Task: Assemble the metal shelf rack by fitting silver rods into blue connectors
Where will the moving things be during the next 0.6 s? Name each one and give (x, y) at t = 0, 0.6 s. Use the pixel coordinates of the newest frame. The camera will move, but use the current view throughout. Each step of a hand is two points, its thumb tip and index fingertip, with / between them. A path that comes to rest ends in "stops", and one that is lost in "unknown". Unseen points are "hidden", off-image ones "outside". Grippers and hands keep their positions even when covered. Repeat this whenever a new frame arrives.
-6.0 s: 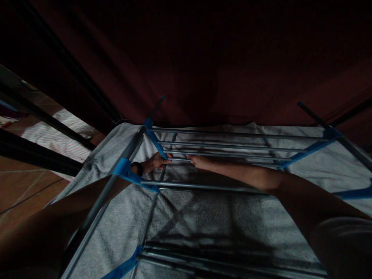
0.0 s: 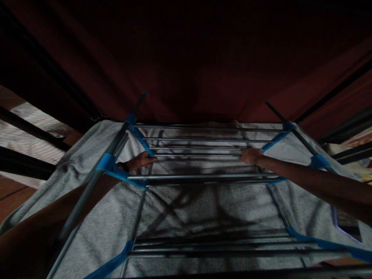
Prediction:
right hand: (237, 159)/(241, 157) (197, 159)/(196, 160)

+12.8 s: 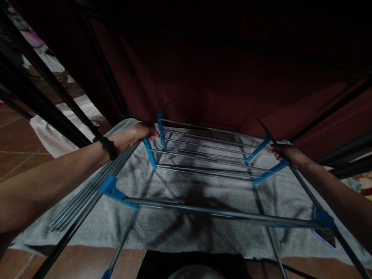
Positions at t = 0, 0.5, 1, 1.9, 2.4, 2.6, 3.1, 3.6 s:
right hand: (272, 148)/(271, 148) (255, 146)/(248, 144) (209, 161)/(204, 155) (207, 157)/(202, 157) (205, 157)/(202, 157) (204, 157)/(201, 157) (202, 157)/(201, 157) (201, 158)/(202, 158)

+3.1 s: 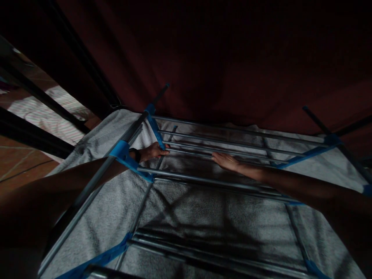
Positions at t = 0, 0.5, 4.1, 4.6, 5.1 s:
silver metal rack with blue connectors: (217, 183) (217, 184) (220, 189) (223, 195) (220, 186)
left hand: (171, 154)/(169, 151) (172, 155)/(169, 151) (148, 149)/(147, 142) (117, 147)/(129, 149) (132, 139)/(136, 138)

